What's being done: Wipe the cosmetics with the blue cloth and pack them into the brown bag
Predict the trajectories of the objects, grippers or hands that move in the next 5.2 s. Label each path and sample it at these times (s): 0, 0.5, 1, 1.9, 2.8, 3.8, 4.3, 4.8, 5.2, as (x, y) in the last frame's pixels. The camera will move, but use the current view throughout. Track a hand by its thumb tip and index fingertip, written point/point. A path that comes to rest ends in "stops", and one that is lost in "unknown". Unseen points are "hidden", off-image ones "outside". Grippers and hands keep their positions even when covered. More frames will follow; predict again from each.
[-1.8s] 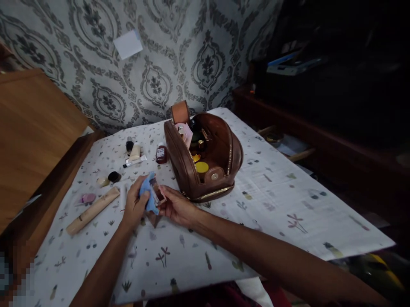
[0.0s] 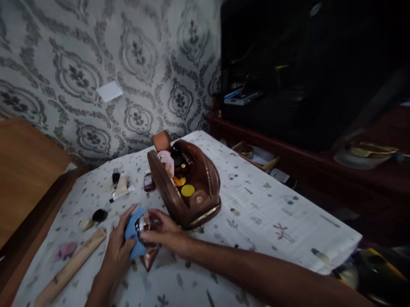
blue cloth: (134, 229) (133, 233) (136, 234) (138, 235) (138, 229) (140, 236) (142, 237) stops
left hand: (136, 234)/(136, 207) (144, 238)/(139, 210) (147, 243)/(144, 211) (151, 242)/(144, 208) (146, 241)/(141, 207) (147, 250)/(142, 214) (149, 251)/(143, 214) stops
right hand: (141, 236)/(143, 218) (140, 234)/(140, 215) (145, 222)/(138, 220) (146, 219)/(142, 220) (151, 224)/(152, 219) (144, 234)/(142, 232) (144, 233)/(142, 229) stops

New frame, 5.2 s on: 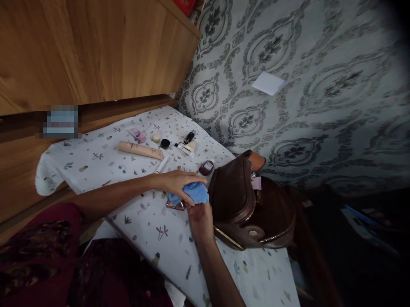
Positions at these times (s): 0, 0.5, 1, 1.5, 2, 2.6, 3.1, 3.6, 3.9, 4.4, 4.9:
blue cloth: (195, 193) (197, 192) (195, 190) (191, 191) (190, 188) (198, 192) (248, 213) (262, 218) (250, 215) (243, 212) (262, 219)
round pink cosmetic jar: hidden (209, 192) (208, 193) (209, 194) (210, 191) (215, 195) (256, 209) (312, 233) (311, 222) (264, 203) (293, 209)
left hand: (193, 206)/(208, 184) (199, 204)/(209, 183) (200, 200)/(211, 183) (199, 197)/(204, 179) (194, 197)/(206, 173) (198, 197)/(217, 179) (235, 210)/(280, 203) (256, 215)/(300, 193) (244, 204)/(279, 215) (237, 202)/(271, 210) (266, 206)/(259, 211)
right hand: (204, 193)/(196, 187) (206, 195)/(201, 188) (210, 197)/(204, 184) (209, 202)/(208, 181) (211, 201)/(209, 180) (226, 204)/(212, 180) (268, 219)/(253, 190) (310, 243)/(303, 224) (308, 222)/(308, 227) (267, 209)/(264, 203) (294, 213)/(292, 207)

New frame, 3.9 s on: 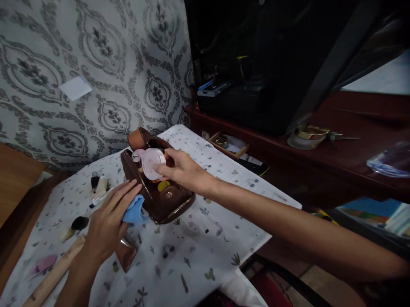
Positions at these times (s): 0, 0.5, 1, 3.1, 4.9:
blue cloth: (134, 211) (130, 215) (154, 190) hidden (124, 177)
round pink cosmetic jar: (153, 164) (148, 176) (151, 162) (147, 167) (144, 173)
left hand: (130, 207)/(142, 185) (128, 210)/(136, 189) (141, 184)/(150, 187) unknown
right hand: (151, 167)/(158, 166) (152, 177)/(151, 174) (152, 165)/(151, 161) (152, 170)/(150, 167) (143, 170)/(142, 171)

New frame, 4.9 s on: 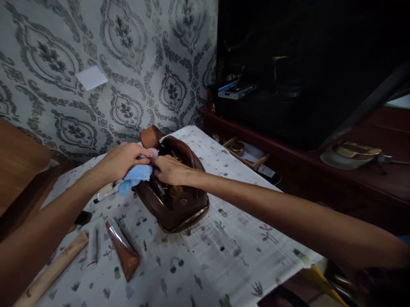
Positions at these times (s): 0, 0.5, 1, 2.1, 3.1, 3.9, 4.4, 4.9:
blue cloth: (135, 177) (136, 176) (135, 172) (115, 246) (140, 182) hidden hidden (114, 226)
round pink cosmetic jar: (156, 175) (157, 182) (157, 181) (161, 189) (160, 185) hidden hidden hidden
left hand: (153, 161)/(150, 164) (151, 161)/(147, 163) (140, 146)/(141, 147) (118, 208)/(121, 208) (142, 189)/(154, 182) (140, 198)/(153, 183) (140, 201)/(152, 182) (121, 203)/(125, 186)
right hand: (156, 171)/(154, 172) (165, 184)/(157, 184) (166, 186)/(157, 186) (171, 185)/(162, 184) (166, 185)/(161, 184) (175, 200)/(170, 193) (171, 201)/(166, 193) (173, 194)/(170, 191)

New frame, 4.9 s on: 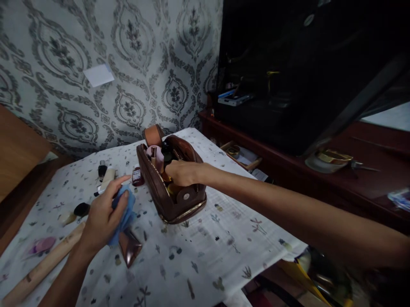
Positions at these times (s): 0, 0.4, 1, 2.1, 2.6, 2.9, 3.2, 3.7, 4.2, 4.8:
blue cloth: (122, 212) (101, 236) (115, 235) (133, 192) (114, 213) (97, 231) (91, 247) (113, 253) (101, 243) (120, 239)
dark red bottle with white cap: (137, 176) (137, 176) (137, 176) (137, 175) (119, 186) (104, 194) (99, 205) (122, 223) (117, 230) (117, 231)
shiny rose-gold tube: (129, 246) (129, 246) (122, 238) (127, 231) (125, 230) (124, 226) (123, 210) (112, 203) stops
left hand: (128, 192)/(132, 177) (88, 215)/(93, 209) (111, 230)/(116, 219) (142, 179)/(134, 179) unknown
right hand: (174, 187)/(172, 184) (137, 235)/(139, 241) (127, 247)/(116, 230) (135, 234)/(124, 226) (130, 236)/(125, 224) (132, 237)/(122, 226) (128, 214)/(125, 201) (123, 212)/(128, 210) (116, 228)/(120, 221) (120, 226)/(117, 213)

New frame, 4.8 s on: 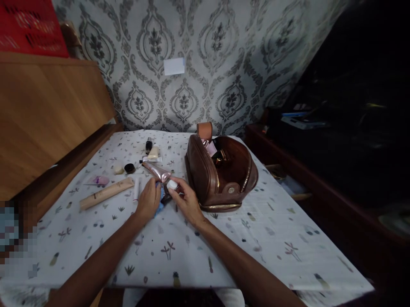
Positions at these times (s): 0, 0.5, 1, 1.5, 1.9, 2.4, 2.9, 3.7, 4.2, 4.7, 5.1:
blue cloth: (161, 200) (157, 207) (163, 200) (158, 197) (157, 200) (140, 195) (140, 196) (134, 196) (139, 204) (144, 210) (148, 207)
dark red bottle with white cap: (168, 192) (165, 193) (173, 192) (169, 191) (167, 192) (156, 193) (160, 193) (156, 193) (157, 191) (178, 193) (209, 176)
left hand: (159, 184)/(162, 183) (154, 193)/(156, 194) (164, 194)/(166, 182) (166, 196)/(167, 186) (167, 198)/(167, 188) (145, 177)/(148, 179) (148, 184)/(156, 182) (144, 178)/(145, 185) (151, 192)/(147, 190) (158, 194)/(160, 196) (161, 189)/(161, 193)
right hand: (170, 189)/(168, 179) (171, 190)/(166, 181) (170, 191)/(169, 186) (167, 196)/(164, 186) (170, 191)/(170, 187) (166, 193)/(165, 190) (170, 188)/(172, 189) (163, 199)/(163, 189) (163, 195)/(164, 188) (183, 198)/(179, 188) (219, 178)/(212, 170)

